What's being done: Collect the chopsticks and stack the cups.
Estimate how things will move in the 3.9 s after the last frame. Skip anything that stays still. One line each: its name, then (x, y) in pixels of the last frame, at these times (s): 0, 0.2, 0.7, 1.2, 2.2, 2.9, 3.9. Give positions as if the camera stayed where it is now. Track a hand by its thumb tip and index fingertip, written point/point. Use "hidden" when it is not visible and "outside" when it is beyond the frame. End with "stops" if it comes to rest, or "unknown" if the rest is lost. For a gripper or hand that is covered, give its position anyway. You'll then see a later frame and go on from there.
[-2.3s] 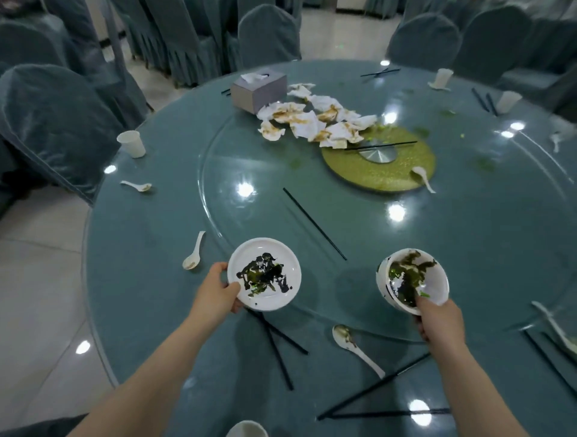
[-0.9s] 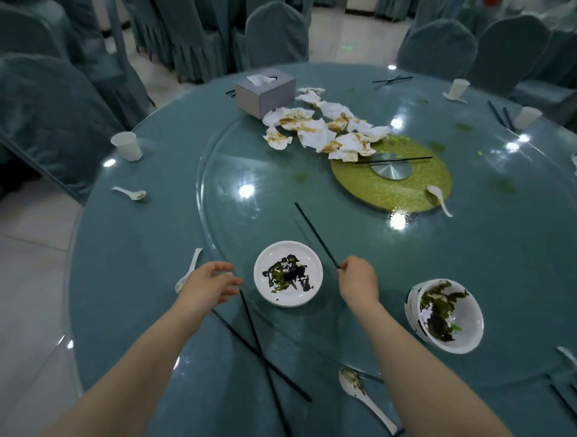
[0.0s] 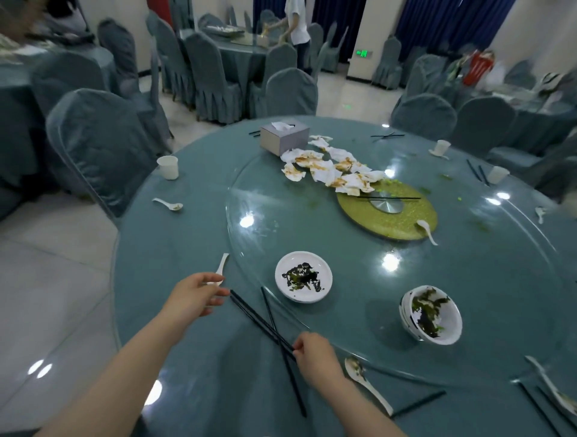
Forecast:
bunch of black chopsticks: (268, 328) (262, 327) (257, 335) (253, 343) (193, 432) outside outside
left hand: (217, 286)/(222, 280) (199, 292)/(208, 286) (187, 312)/(194, 307) (231, 350)/(252, 319) (219, 410)/(208, 407) outside outside/(372, 423)
right hand: (296, 346)/(294, 345) (292, 346)/(290, 346) (284, 355)/(283, 343) (276, 353)/(266, 344) (320, 375)/(300, 366) outside outside

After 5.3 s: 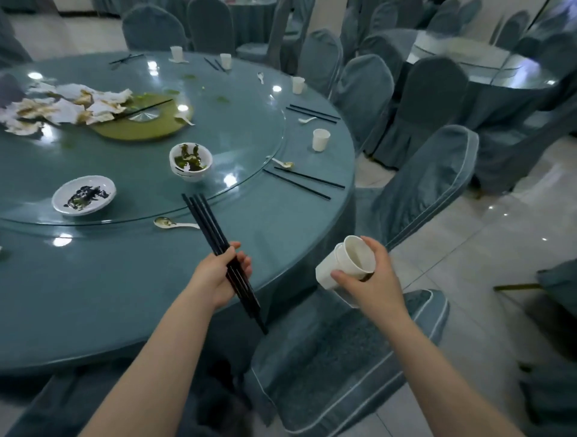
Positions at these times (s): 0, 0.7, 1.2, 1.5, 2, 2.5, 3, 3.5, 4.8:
bunch of black chopsticks: (225, 257) (418, 222) (376, 169) (349, 172) (321, 176) (293, 182) (294, 183) (295, 187) (440, 101)
stack of white paper cups: (347, 262) outside (551, 121) (488, 101) (403, 108) (353, 115) (334, 110) (328, 128) (524, 70)
left hand: (234, 249)/(241, 246) (418, 216)/(430, 207) (379, 169)/(383, 160) (347, 165)/(354, 163) (322, 171)/(322, 172) (305, 172)/(290, 189) (294, 181)/(293, 186) (296, 188)/(297, 189) (440, 87)/(445, 90)
right hand: (332, 275)/(357, 240) outside (518, 144)/(534, 112) (464, 122)/(468, 96) (390, 128)/(384, 110) (348, 133)/(346, 118) (327, 126)/(326, 111) (327, 147)/(322, 133) (504, 88)/(510, 73)

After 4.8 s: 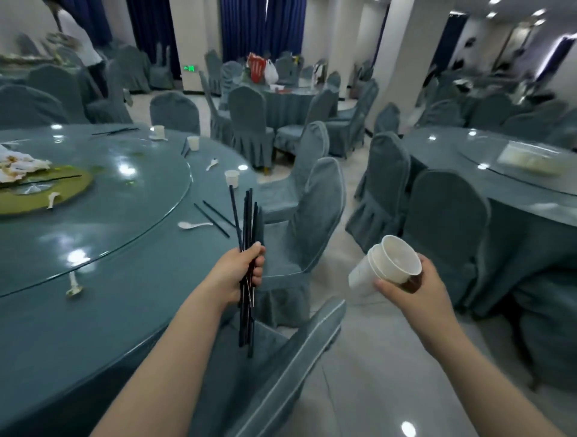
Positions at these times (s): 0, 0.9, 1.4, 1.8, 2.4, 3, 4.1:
bunch of black chopsticks: (248, 268) (357, 224) (317, 194) (288, 197) (218, 209) (218, 214) (244, 183)
stack of white paper cups: (386, 266) (464, 213) (392, 157) (338, 146) (281, 152) (237, 158) (269, 152)
left hand: (261, 243)/(263, 251) (354, 210)/(363, 210) (312, 182)/(319, 181) (287, 190)/(290, 188) (227, 204)/(213, 212) (221, 215)/(221, 216) (242, 179)/(246, 180)
right hand: (373, 282)/(394, 253) (457, 226)/(468, 204) (390, 166)/(392, 151) (341, 151)/(334, 139) (284, 158)/(278, 148) (238, 165)/(233, 155) (273, 163)/(267, 155)

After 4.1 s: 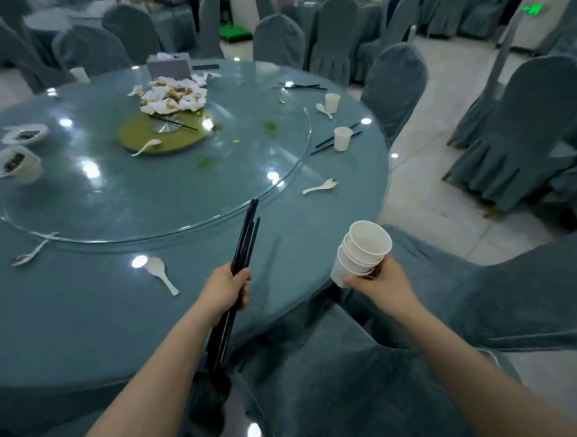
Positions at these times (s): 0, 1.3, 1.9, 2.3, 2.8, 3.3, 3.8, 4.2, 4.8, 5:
bunch of black chopsticks: (234, 284) (543, 241) (515, 184) (536, 171) (504, 148) (487, 139) (439, 154) (411, 156) (408, 150) (406, 148)
stack of white paper cups: (362, 252) outside outside outside outside (509, 64) (424, 74) (371, 87) (342, 126) (343, 127)
left hand: (247, 271)/(246, 279) (567, 216)/(563, 228) (512, 163)/(524, 170) (519, 155)/(540, 156) (489, 135)/(503, 133) (472, 130)/(482, 125) (425, 150)/(432, 144) (396, 154)/(402, 146) (395, 153)/(397, 145) (393, 151)/(394, 144)
right hand: (343, 282)/(353, 255) outside outside outside (576, 103)/(576, 80) (514, 80)/(503, 58) (431, 88)/(421, 76) (383, 99)/(367, 91) (356, 129)/(336, 129) (356, 131)/(338, 128)

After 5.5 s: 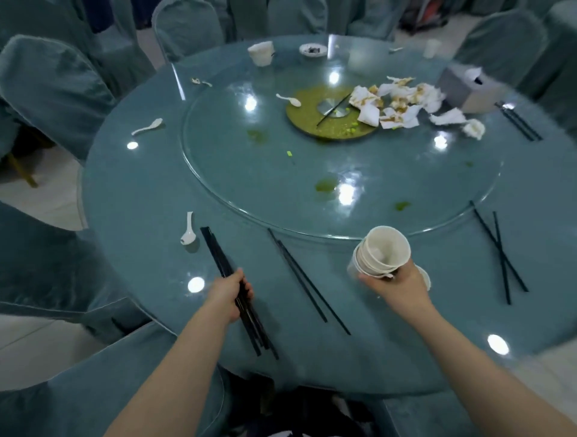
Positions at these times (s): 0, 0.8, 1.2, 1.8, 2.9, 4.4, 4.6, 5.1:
bunch of black chopsticks: (239, 293) (293, 282) (292, 295) (291, 312) (444, 344) outside outside outside
stack of white paper cups: (380, 254) (421, 271) (423, 270) (449, 311) outside outside outside outside
left hand: (242, 271)/(244, 278) (300, 267)/(292, 276) (297, 289)/(290, 292) (303, 298)/(298, 308) (457, 311)/(469, 327) outside outside outside
right hand: (358, 276)/(371, 253) (407, 294)/(418, 263) (411, 295)/(420, 262) (428, 326)/(444, 306) outside outside outside outside

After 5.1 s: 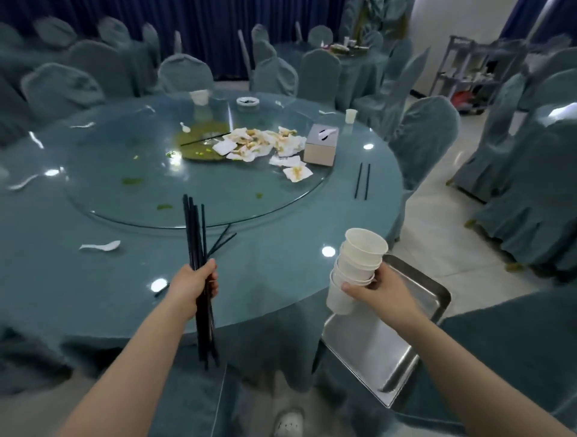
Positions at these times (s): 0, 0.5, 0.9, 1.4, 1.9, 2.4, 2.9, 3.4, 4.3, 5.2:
bunch of black chopsticks: (201, 281) (195, 257) (200, 260) (253, 222) (339, 208) (512, 237) outside outside (459, 152) (367, 177)
stack of white paper cups: (356, 269) (326, 229) (319, 226) (352, 215) (452, 212) outside outside outside (513, 127) (402, 125)
left hand: (213, 261)/(214, 269) (206, 260)/(197, 258) (209, 260)/(203, 262) (269, 216)/(263, 217) (343, 185)/(349, 191) (507, 210)/(525, 217) outside outside (452, 139)/(458, 143) (373, 174)/(360, 172)
right hand: (343, 289)/(350, 263) (317, 242)/(323, 227) (311, 238)/(316, 223) (342, 227)/(348, 212) (438, 224)/(447, 209) outside outside outside (513, 135)/(508, 126) (406, 128)/(398, 127)

